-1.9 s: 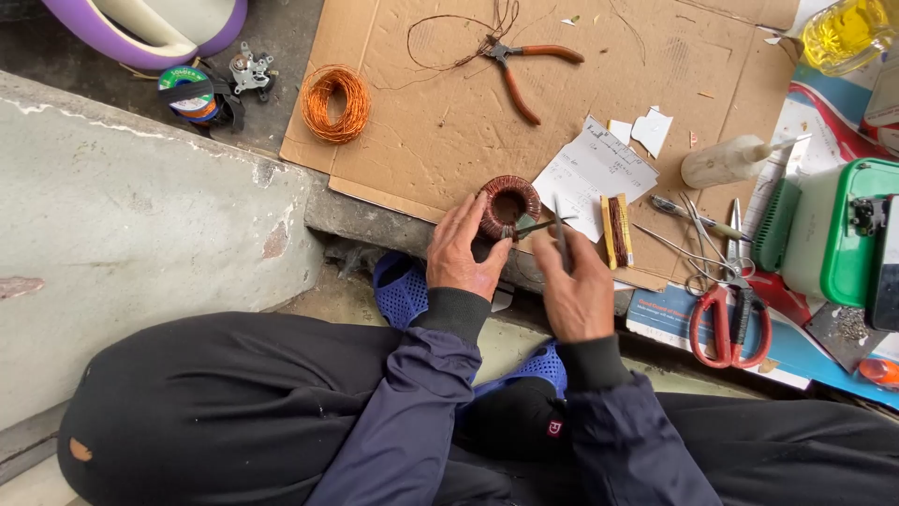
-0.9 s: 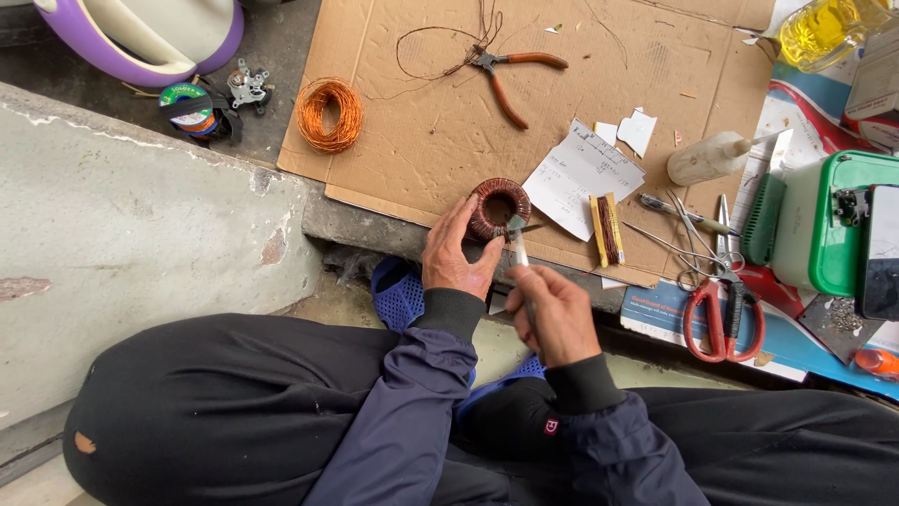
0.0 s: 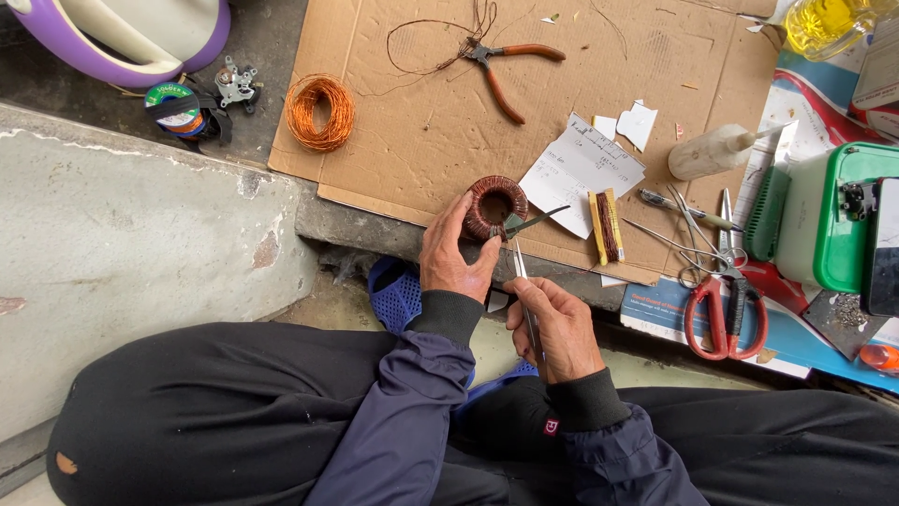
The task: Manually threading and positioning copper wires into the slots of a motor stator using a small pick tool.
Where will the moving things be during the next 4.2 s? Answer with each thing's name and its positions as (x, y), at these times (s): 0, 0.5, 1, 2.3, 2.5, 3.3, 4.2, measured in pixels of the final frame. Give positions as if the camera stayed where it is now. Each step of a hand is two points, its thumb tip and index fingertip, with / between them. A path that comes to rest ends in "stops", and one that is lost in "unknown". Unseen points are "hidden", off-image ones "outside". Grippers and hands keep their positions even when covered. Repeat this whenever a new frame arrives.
metal tweezers: (525, 292) (521, 286) (516, 283) (512, 284) (510, 281) (492, 293) (510, 283)
right hand: (522, 282)/(510, 288) (526, 276)/(506, 287) (520, 272)/(502, 282) (515, 271)/(503, 274) (513, 272)/(508, 273) (497, 276)/(493, 282) (511, 264)/(495, 275)

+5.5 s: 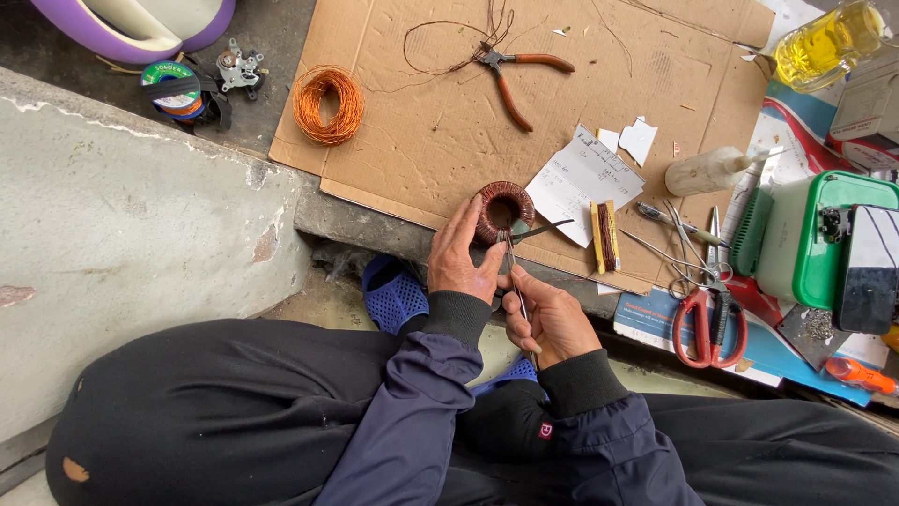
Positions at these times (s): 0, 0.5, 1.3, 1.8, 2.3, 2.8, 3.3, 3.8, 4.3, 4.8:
metal tweezers: (518, 288) (517, 287) (524, 262) (620, 269) (726, 257) (747, 212) (730, 215) stops
steel ring-handled forceps: (685, 243) (685, 243) (685, 243) (685, 243) (685, 243) (685, 243) (673, 218) (604, 323) (522, 323) (525, 307)
left hand: (503, 246)/(480, 196) (504, 245)/(480, 195) (503, 242)/(482, 194) (513, 245)/(510, 228) (521, 258)/(504, 233) (515, 270)/(499, 247) (522, 283)/(509, 261) (626, 345)/(605, 309) (503, 288)/(521, 282) (517, 262)/(534, 262)
right hand: (520, 265)/(505, 279) (519, 267)/(504, 278) (527, 269)/(512, 278) (605, 279)/(600, 280) (715, 300)/(717, 288) (740, 233)/(766, 217) (673, 238)/(688, 235) (624, 331)/(620, 313) (557, 366)/(560, 345) (545, 356)/(543, 331)

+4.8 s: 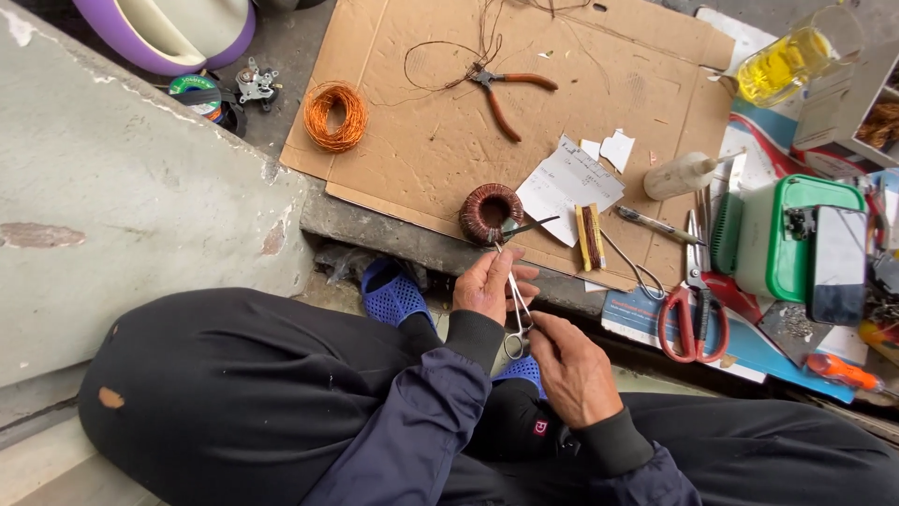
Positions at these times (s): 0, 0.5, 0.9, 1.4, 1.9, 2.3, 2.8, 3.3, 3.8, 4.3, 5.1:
steel ring-handled forceps: (515, 295) (515, 273) (511, 270) (509, 269) (509, 268) (509, 268) (511, 269) (548, 277) (611, 248) (623, 238) (623, 238)
loop-handled wire pick: (634, 266) (634, 266) (634, 266) (634, 266) (634, 266) (634, 266) (634, 266) (634, 266) (634, 266) (634, 266) (643, 241)
left hand: (506, 253)/(523, 255) (511, 252)/(510, 249) (495, 247)/(500, 251) (497, 249)/(499, 254) (497, 249)/(499, 254) (497, 249)/(499, 254) (496, 249)/(500, 254) (498, 247)/(492, 243) (501, 255)/(500, 239) (504, 254)/(505, 243) (482, 260)/(471, 250)
right hand: (534, 338)/(532, 317) (505, 325)/(533, 305) (509, 321)/(536, 300) (507, 325)/(532, 305) (512, 323)/(536, 303) (512, 321)/(535, 303) (517, 321)/(536, 305) (532, 329)/(564, 299) (606, 286)/(627, 266) (681, 277)/(679, 275) (650, 265)/(658, 258)

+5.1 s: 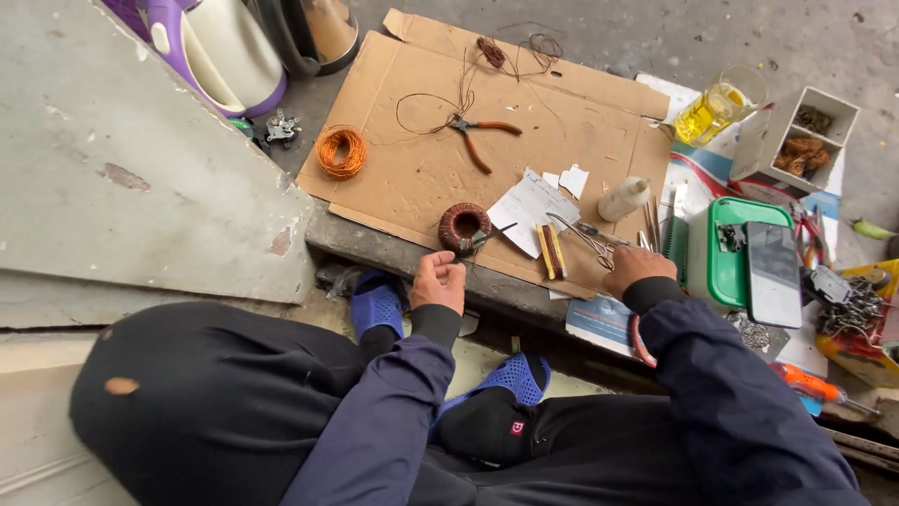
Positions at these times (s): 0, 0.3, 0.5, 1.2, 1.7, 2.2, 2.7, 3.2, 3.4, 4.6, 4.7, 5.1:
loop-handled wire pick: (607, 254) (597, 255) (590, 255) (559, 256) (555, 261) (519, 273) (515, 272) (510, 282) (509, 281) (524, 275) stops
left hand: (460, 266)/(451, 258) (447, 265)/(442, 255) (444, 259)/(431, 243) (466, 263)/(442, 223) (470, 259)/(446, 219) (469, 259)/(447, 221) (469, 262)/(448, 220) (468, 261)/(448, 220) (469, 261)/(448, 219) (469, 247)/(447, 216) stops
right hand: (613, 274)/(622, 270) (662, 271)/(660, 276) (708, 268)/(692, 255) (535, 252)/(531, 247) (510, 255)/(514, 248) (480, 254)/(486, 255) (476, 251)/(483, 253) (478, 256)/(484, 257) (478, 258)/(485, 259) (482, 253)/(490, 255) stops

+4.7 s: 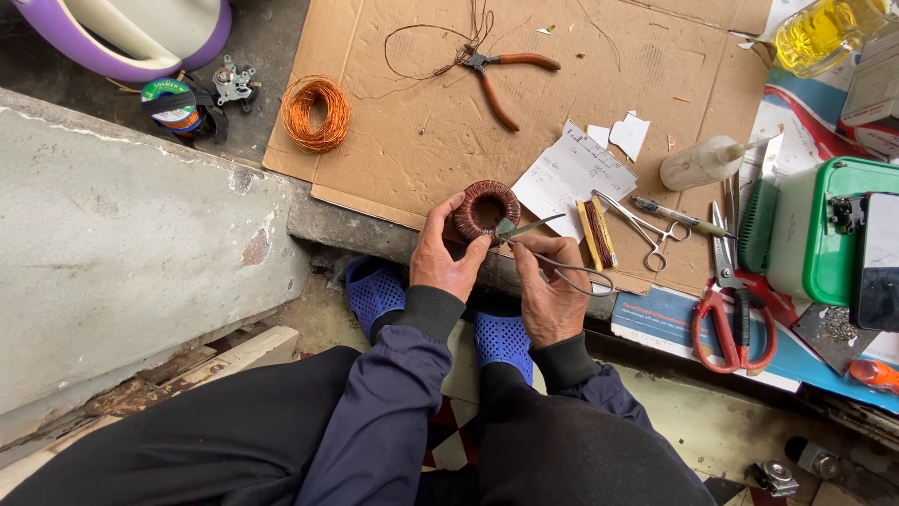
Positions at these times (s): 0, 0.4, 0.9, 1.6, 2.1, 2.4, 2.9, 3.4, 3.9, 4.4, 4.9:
loop-handled wire pick: (565, 267) (569, 263) (571, 255) (572, 254) (575, 251) (575, 251) (578, 253) (575, 250) (579, 248) (665, 271) (712, 226)
left hand: (493, 230)/(464, 189) (491, 233)/(464, 191) (491, 233)/(463, 190) (490, 232)/(462, 187) (490, 235)/(462, 187) (491, 232)/(461, 185) (489, 233)/(461, 185) (489, 231)/(461, 183) (491, 232)/(463, 184) (491, 248)/(485, 232) (486, 248)/(477, 238)
right hand: (512, 243)/(522, 248) (516, 241)/(526, 244) (514, 239)/(524, 242) (516, 240)/(526, 240) (515, 237)/(525, 237) (517, 238)/(528, 240) (521, 236)/(533, 237) (518, 234)/(531, 236) (520, 234)/(530, 235) (580, 244)/(589, 244) (643, 257)/(652, 238)

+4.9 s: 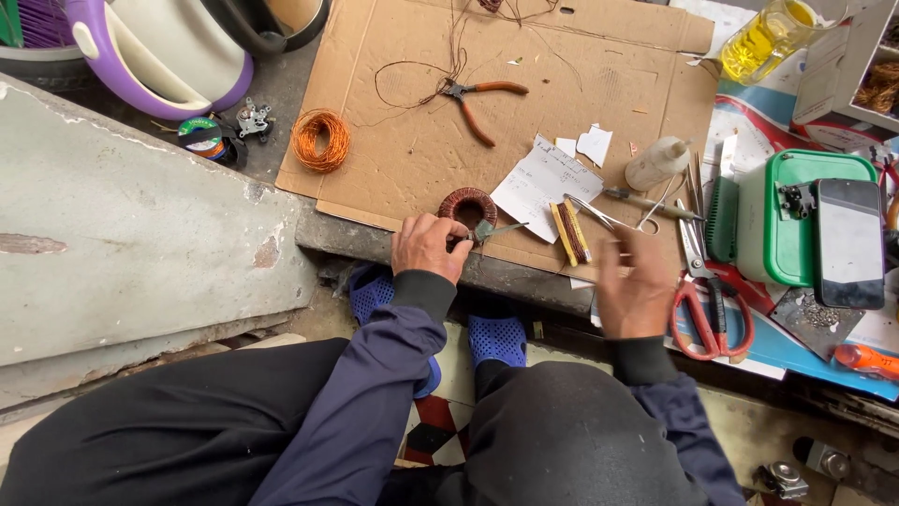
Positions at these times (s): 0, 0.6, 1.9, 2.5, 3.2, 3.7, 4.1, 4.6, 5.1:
left hand: (470, 247)/(461, 237) (469, 247)/(464, 242) (461, 242)/(456, 244) (455, 242)/(451, 244) (468, 246)/(476, 219) stops
right hand: (605, 241)/(612, 224) (497, 242)/(499, 222) (498, 219)/(503, 206) (502, 221)/(505, 210) (493, 258)/(503, 248) (493, 283)/(488, 280) (499, 295)/(496, 286) (502, 277)/(505, 272) (503, 267)/(503, 260)

